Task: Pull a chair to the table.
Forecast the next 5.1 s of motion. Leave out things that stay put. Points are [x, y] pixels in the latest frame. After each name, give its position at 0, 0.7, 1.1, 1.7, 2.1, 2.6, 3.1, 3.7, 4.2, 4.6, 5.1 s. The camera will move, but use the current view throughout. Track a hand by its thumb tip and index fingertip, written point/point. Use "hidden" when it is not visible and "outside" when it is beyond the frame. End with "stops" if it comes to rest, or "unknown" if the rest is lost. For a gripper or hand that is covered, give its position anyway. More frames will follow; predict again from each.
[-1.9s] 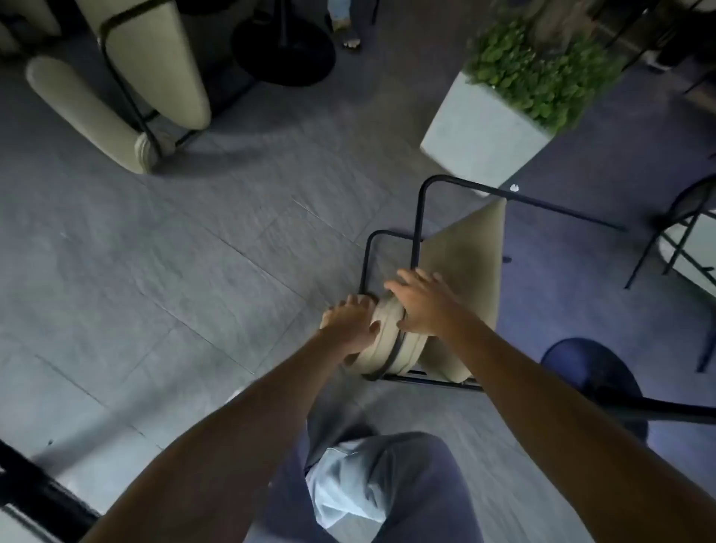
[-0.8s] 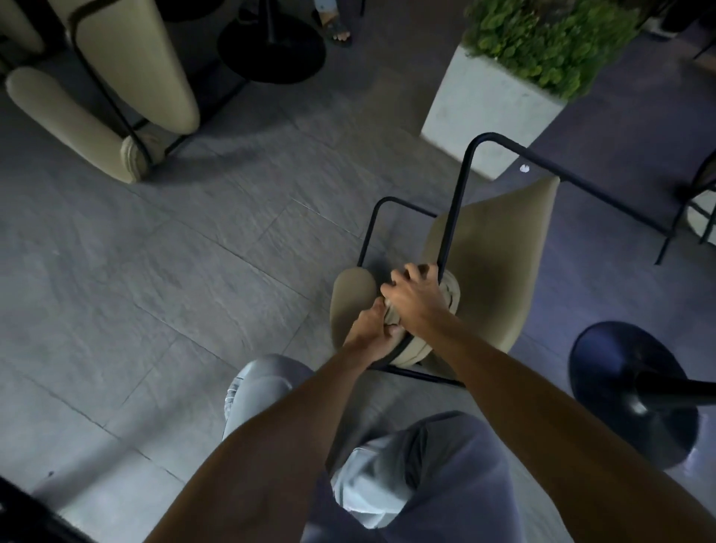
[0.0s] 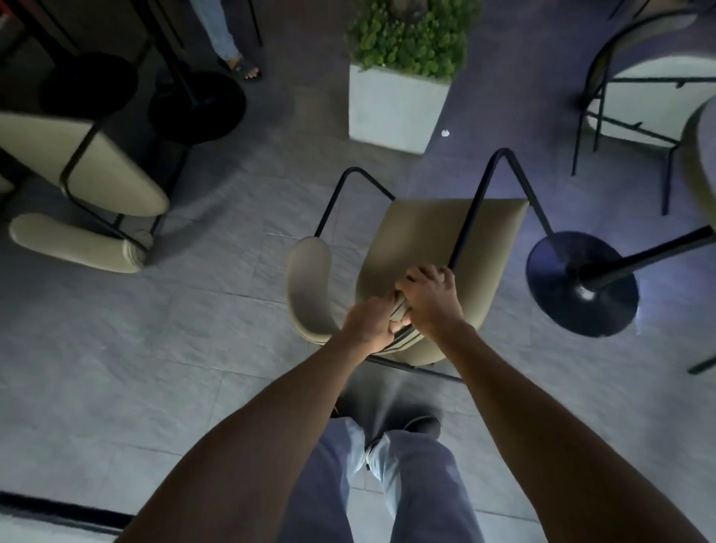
beige padded armchair with black metal frame: [425, 257] [469, 286] [499, 313] [532, 353] [540, 364] [530, 358] [541, 343] [577, 320] [592, 303] [591, 303] [578, 283]
left hand: [393, 322]/[394, 296] [479, 372]/[492, 350] [526, 422]/[533, 403] [504, 444]/[507, 426] [515, 462]/[525, 447] [495, 448]/[492, 410] [516, 427]/[510, 391] [571, 378]/[563, 348] [602, 354]/[594, 327] [602, 352]/[596, 325] [708, 361]/[701, 348]
right hand: [415, 307]/[400, 292] [506, 378]/[507, 348] [559, 420]/[565, 395] [525, 460]/[525, 440] [532, 489]/[540, 472] [530, 486]/[531, 465] [549, 460]/[549, 438] [616, 414]/[609, 390] [642, 384]/[638, 365] [643, 382]/[638, 364] [685, 372]/[710, 362]

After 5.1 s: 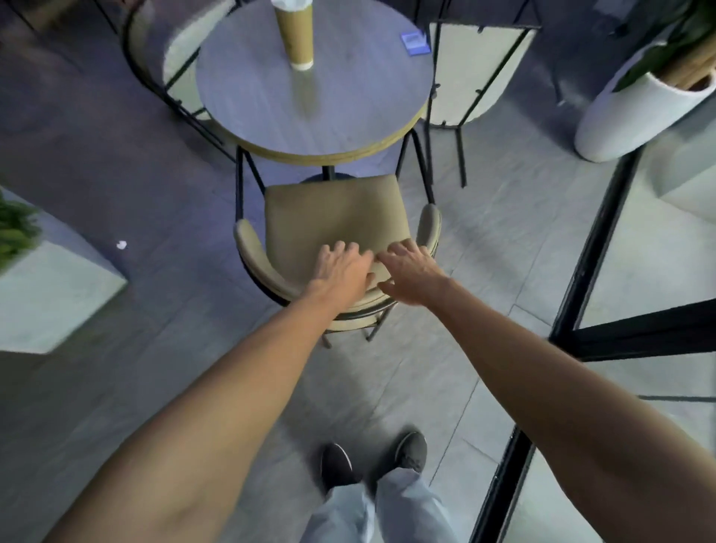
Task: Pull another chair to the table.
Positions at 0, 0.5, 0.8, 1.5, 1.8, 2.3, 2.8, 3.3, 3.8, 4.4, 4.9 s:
left hand: [372, 270]/[363, 261] [561, 138]/[545, 126] [660, 58]/[636, 49] outside outside outside outside outside outside outside outside
right hand: [377, 283]/[380, 256] [542, 172]/[550, 142] [652, 92]/[657, 66] outside outside outside outside outside outside outside outside

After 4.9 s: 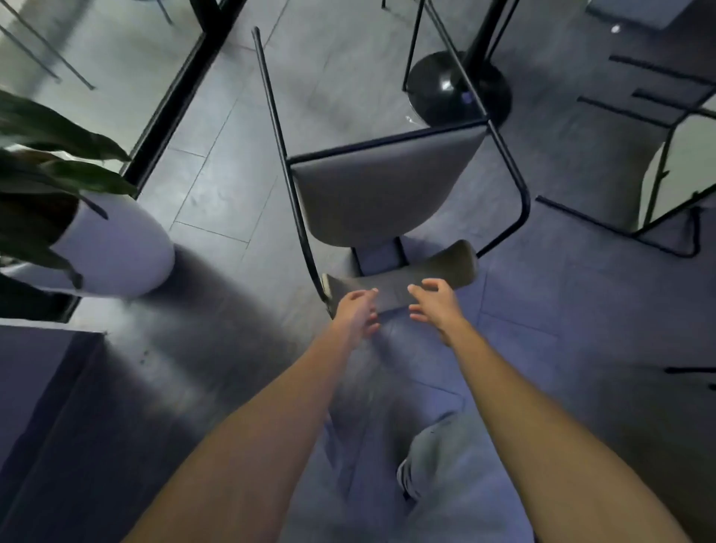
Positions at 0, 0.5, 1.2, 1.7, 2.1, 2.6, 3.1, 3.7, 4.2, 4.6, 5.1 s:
beige padded armchair with black metal frame: [380, 196] [380, 196] [379, 229] [377, 233] [378, 236] [373, 228] [372, 208] [379, 190] [400, 177] [400, 163] [391, 131]
left hand: [378, 290]/[376, 294] [382, 307]/[378, 311] [368, 299]/[373, 301] [364, 297]/[368, 298] [363, 301]/[363, 304] [360, 297]/[351, 297] [357, 285]/[349, 283] [350, 281]/[339, 280] [346, 283]/[340, 283] [333, 243]/[330, 242] [336, 179]/[330, 185]
right hand: [410, 288]/[421, 285] [408, 300]/[416, 305] [404, 293]/[408, 295] [402, 292]/[402, 291] [402, 296]/[402, 295] [399, 288]/[405, 293] [405, 278]/[410, 280] [414, 277]/[425, 282] [427, 290]/[433, 295] [421, 263]/[423, 268] [426, 199]/[428, 205]

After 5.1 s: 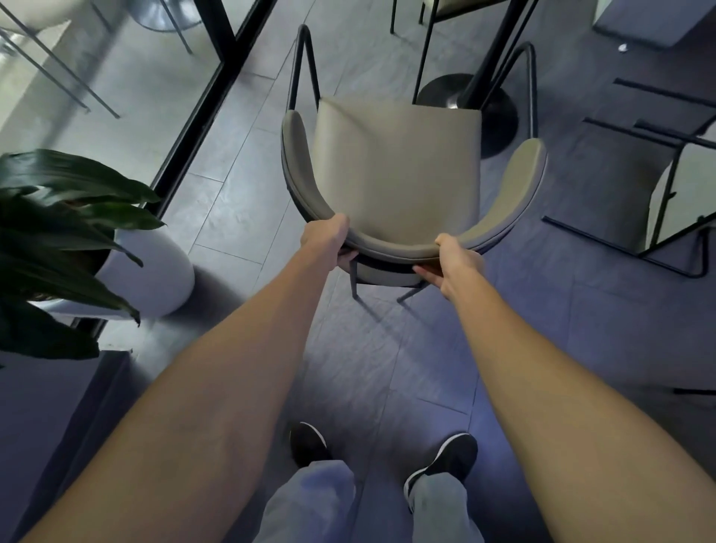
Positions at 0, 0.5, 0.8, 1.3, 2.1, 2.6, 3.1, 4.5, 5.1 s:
beige padded armchair with black metal frame: [399, 179] [389, 167] [389, 164] [388, 152] [371, 127] [366, 93] [360, 91] [442, 16] [450, 2]
left hand: [347, 224]/[341, 229] [343, 195]/[342, 213] [350, 194]/[320, 199] [383, 237]/[381, 213] [330, 188]/[344, 178] [307, 148]/[325, 139] [301, 144]/[321, 142] [387, 70]/[403, 67] [398, 63]/[410, 55]
right hand: [433, 243]/[435, 248] [434, 210]/[436, 215] [439, 205]/[452, 229] [409, 237]/[414, 221] [368, 204]/[378, 196] [331, 166]/[351, 161] [328, 167]/[345, 166] [407, 83]/[422, 78] [416, 70]/[430, 73]

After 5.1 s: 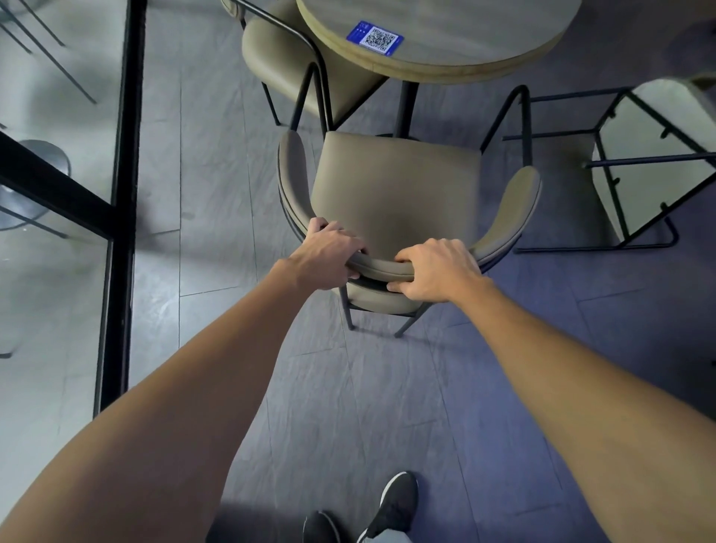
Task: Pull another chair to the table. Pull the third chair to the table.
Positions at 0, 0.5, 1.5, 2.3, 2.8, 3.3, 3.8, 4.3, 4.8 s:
beige padded armchair with black metal frame: [397, 202] [395, 205] [313, 322] stops
beige padded armchair with black metal frame: [651, 157] [651, 157] [651, 157] [651, 157] [651, 157] [651, 157] [651, 157] [651, 157] [666, 150]
left hand: [358, 272]/[366, 254] [362, 272]/[362, 254] outside outside outside outside outside outside outside
right hand: [388, 282]/[398, 264] [386, 280]/[398, 264] outside outside outside outside outside outside outside

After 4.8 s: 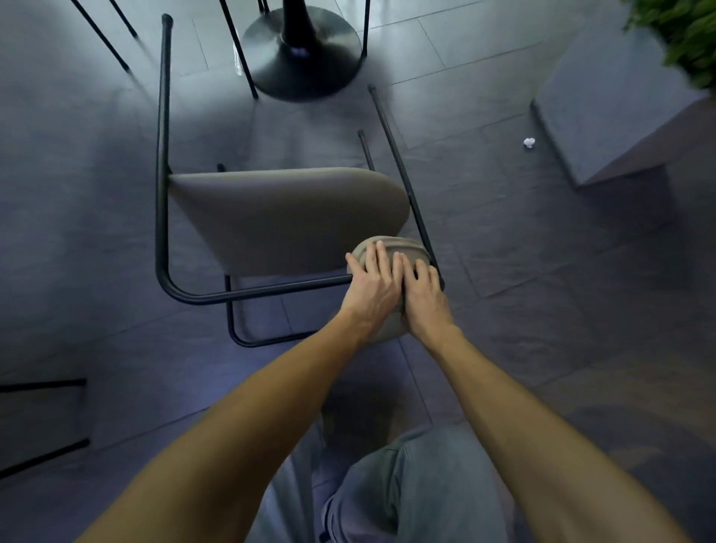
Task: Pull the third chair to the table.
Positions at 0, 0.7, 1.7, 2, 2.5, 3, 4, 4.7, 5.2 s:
beige padded armchair with black metal frame: [296, 226] [294, 237] [294, 159] [316, 85] outside outside outside outside outside
left hand: [387, 278]/[392, 247] [378, 290]/[394, 250] [380, 50]/[426, 24] outside outside outside outside [466, 65]/[422, 36] [445, 70]/[430, 59]
right hand: [407, 304]/[407, 256] [400, 322]/[403, 268] [423, 72]/[432, 50] outside outside outside outside [486, 30]/[451, 19] [488, 51]/[464, 27]

